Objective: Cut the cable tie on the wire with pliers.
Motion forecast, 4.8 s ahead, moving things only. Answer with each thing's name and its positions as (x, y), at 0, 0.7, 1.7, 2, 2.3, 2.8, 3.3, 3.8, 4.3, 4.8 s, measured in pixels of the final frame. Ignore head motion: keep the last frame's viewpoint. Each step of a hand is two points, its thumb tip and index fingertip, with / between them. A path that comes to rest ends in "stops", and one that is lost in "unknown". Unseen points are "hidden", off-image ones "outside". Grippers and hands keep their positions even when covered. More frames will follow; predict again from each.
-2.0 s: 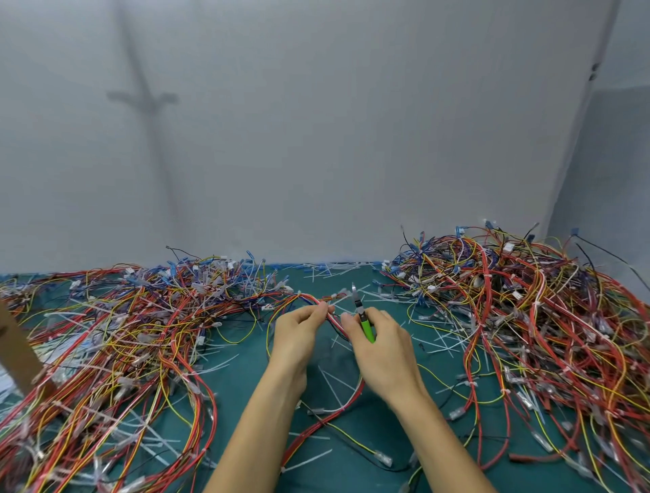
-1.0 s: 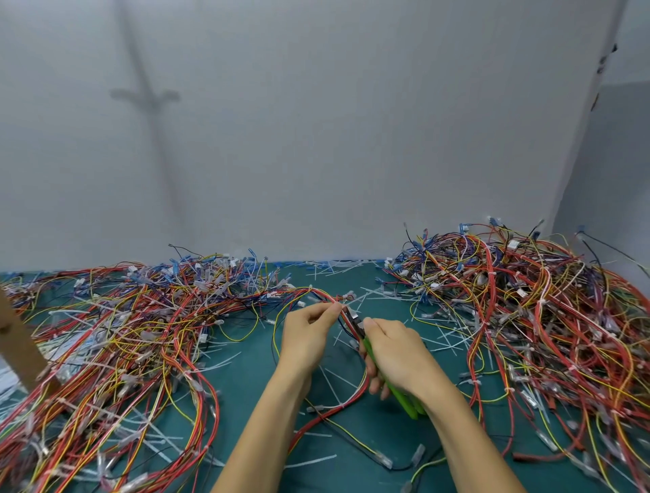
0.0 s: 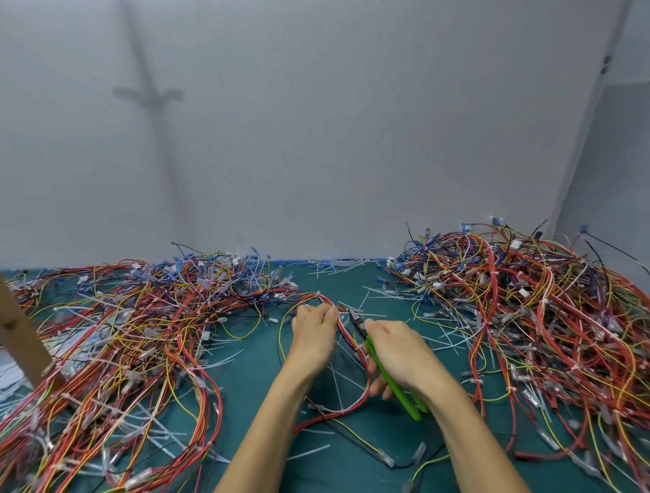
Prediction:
green-handled cutting pliers: (382, 368) (380, 367) (382, 369) (382, 368) (380, 367) (381, 367) (386, 337) (376, 330) (382, 342) (380, 353)
red and yellow wire harness: (345, 327) (348, 327) (350, 327) (351, 327) (349, 326) (350, 326) (357, 319) (348, 317) stops
left hand: (328, 307)/(330, 327) (337, 303)/(329, 324) (343, 305)/(354, 311) (344, 301)/(359, 305) (344, 300)/(359, 306) (345, 300)/(361, 312) (328, 292)/(340, 283) (352, 296)/(357, 303) (348, 300)/(354, 297) (346, 299)/(352, 294)
right hand: (369, 319)/(365, 352) (364, 319)/(361, 351) (366, 319)/(363, 352) (365, 317)/(364, 355) (368, 316)/(365, 356) (369, 313)/(369, 359) (354, 314)/(357, 324) (343, 312)/(345, 310) (375, 293)/(369, 319) (363, 306)/(363, 340)

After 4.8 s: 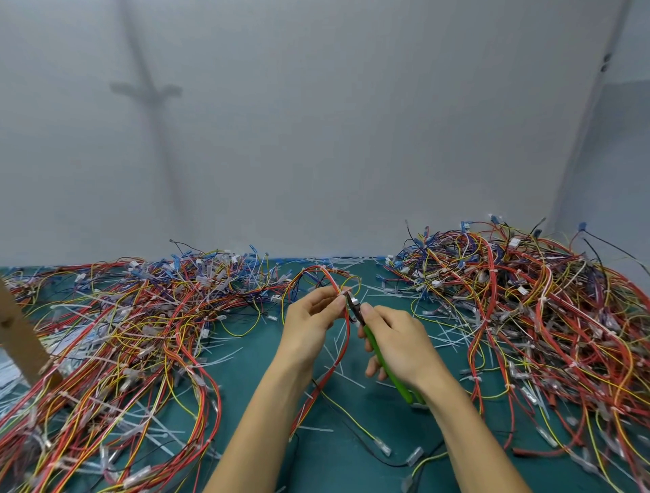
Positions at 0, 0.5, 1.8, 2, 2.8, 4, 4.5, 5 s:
green-handled cutting pliers: (379, 351) (378, 351) (396, 321) (400, 321) (389, 336) (373, 356) (379, 342) (396, 330)
red and yellow wire harness: (345, 317) (346, 317) (365, 311) (371, 311) (344, 308) (339, 310) (338, 308) (369, 307)
left hand: (345, 297)/(351, 292) (346, 298)/(352, 294) (352, 311)/(363, 305) (364, 322)/(366, 328) (347, 298)/(351, 300) (336, 294)/(347, 292) (334, 296)/(342, 290) (343, 311)/(359, 291)
right hand: (362, 304)/(362, 338) (363, 303)/(363, 336) (366, 300)/(369, 298) (376, 291)/(373, 288) (381, 285)/(364, 310) (359, 305)/(356, 341) (350, 297)/(356, 326) (366, 307)/(373, 317)

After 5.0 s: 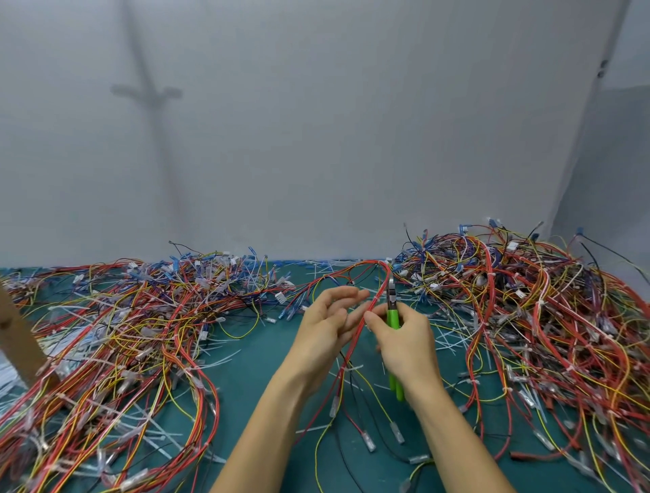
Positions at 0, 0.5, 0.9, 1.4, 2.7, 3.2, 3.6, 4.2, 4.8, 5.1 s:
green-handled cutting pliers: (394, 333) (415, 330) (419, 326) (417, 331) (374, 348) (374, 350) (374, 351) (400, 351) (408, 332) (411, 328)
red and yellow wire harness: (368, 310) (384, 310) (388, 311) (384, 313) (364, 318) (364, 319) (364, 320) (373, 328) (380, 316) (379, 321)
left hand: (341, 314)/(358, 294) (345, 327)/(365, 333) (343, 317)/(357, 333) (353, 312)/(352, 306) (337, 300)/(338, 293) (338, 301)/(340, 294) (338, 304)/(341, 296) (281, 301)/(299, 303) (339, 314)/(334, 289) (373, 343)/(382, 364)
right hand: (365, 310)/(371, 320) (390, 297)/(392, 303) (396, 296)/(398, 299) (393, 300)/(396, 301) (351, 310)/(363, 341) (352, 309)/(354, 339) (352, 309)/(353, 342) (374, 338)/(376, 342) (383, 310)/(387, 315) (382, 305)/(389, 309)

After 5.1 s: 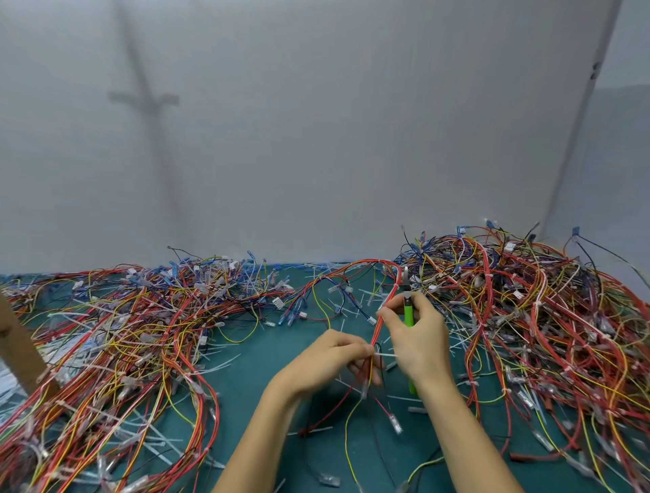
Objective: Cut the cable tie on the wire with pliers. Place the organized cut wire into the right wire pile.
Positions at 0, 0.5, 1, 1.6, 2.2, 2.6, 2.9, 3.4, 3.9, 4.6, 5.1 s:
green-handled cutting pliers: (409, 330) (403, 334) (376, 347) (376, 346) (385, 341) (420, 365) (415, 368) stops
red and yellow wire harness: (378, 323) (339, 313) (334, 312) (337, 311) (319, 310) (300, 315) (304, 316) (337, 310) (355, 329) (325, 334) (323, 328)
left hand: (372, 346)/(381, 366) (338, 304)/(345, 308) (332, 301)/(341, 302) (338, 302)/(345, 303) (313, 306)/(323, 309) (279, 316)/(282, 305) (299, 303)/(312, 317) (302, 309)/(320, 307) (318, 298)/(342, 311) (309, 299)/(304, 280) (314, 296)/(310, 274)
right hand: (380, 308)/(388, 311) (382, 291)/(381, 312) (345, 321)/(359, 339) (349, 315)/(359, 339) (357, 311)/(369, 338) (383, 340)/(401, 332) (374, 342)/(393, 335) (413, 296)/(386, 315) (376, 302)/(367, 296) (333, 344)/(329, 343) (336, 341)/(337, 361)

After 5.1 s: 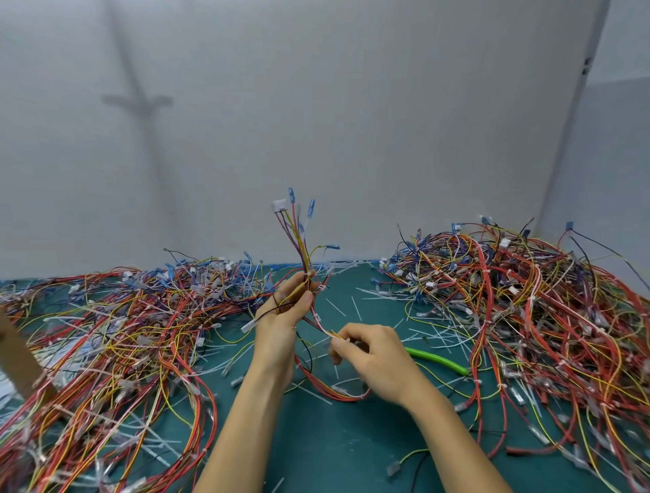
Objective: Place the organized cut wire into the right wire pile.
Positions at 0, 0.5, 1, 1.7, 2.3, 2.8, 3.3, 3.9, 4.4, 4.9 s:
red and yellow wire harness: (320, 327) (320, 326) (349, 335) (359, 325) (356, 317) (355, 317) (360, 322) (362, 326) (374, 339) (434, 273)
left hand: (310, 295)/(305, 274) (308, 284)/(309, 272) (336, 301)/(339, 314) (344, 332)/(346, 336) (339, 297)/(351, 306) (307, 292)/(312, 285) (313, 293)/(320, 269) (372, 328)/(359, 310) (379, 354)/(389, 336) (364, 336)/(360, 323)
right hand: (333, 339)/(334, 360) (332, 338)/(336, 359) (375, 291)/(357, 303) (407, 291)/(389, 298) (397, 286)/(391, 281) (407, 286)/(396, 277) (405, 288)/(392, 276) (377, 302)/(378, 304) (384, 303)/(372, 300) (449, 229)/(441, 213)

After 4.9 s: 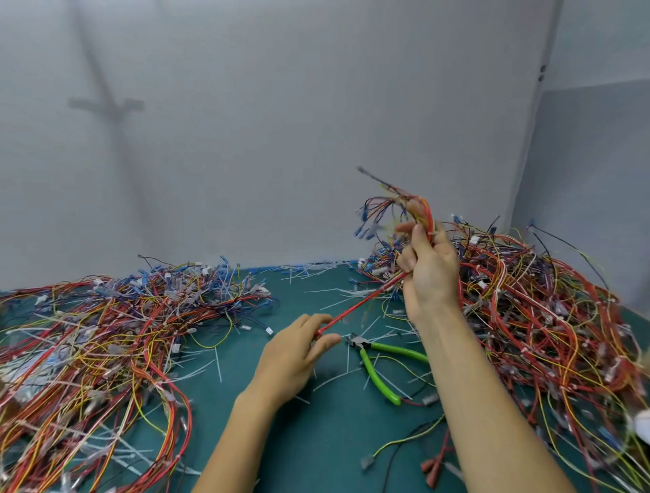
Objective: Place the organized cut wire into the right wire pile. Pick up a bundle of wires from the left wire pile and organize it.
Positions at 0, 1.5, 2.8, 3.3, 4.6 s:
red and yellow wire harness: (401, 269) (484, 280) stops
red and yellow wire harness: hidden (165, 361) (176, 354) (187, 352) (209, 342)
left hand: (339, 334)/(337, 322) (256, 280)/(268, 277) (195, 334)/(182, 332) (208, 301)/(225, 291) (248, 283)/(250, 258)
right hand: (416, 227)/(407, 212) (316, 264)/(310, 264) (337, 328)/(330, 322) (337, 327)/(329, 324) (326, 323)/(315, 323)

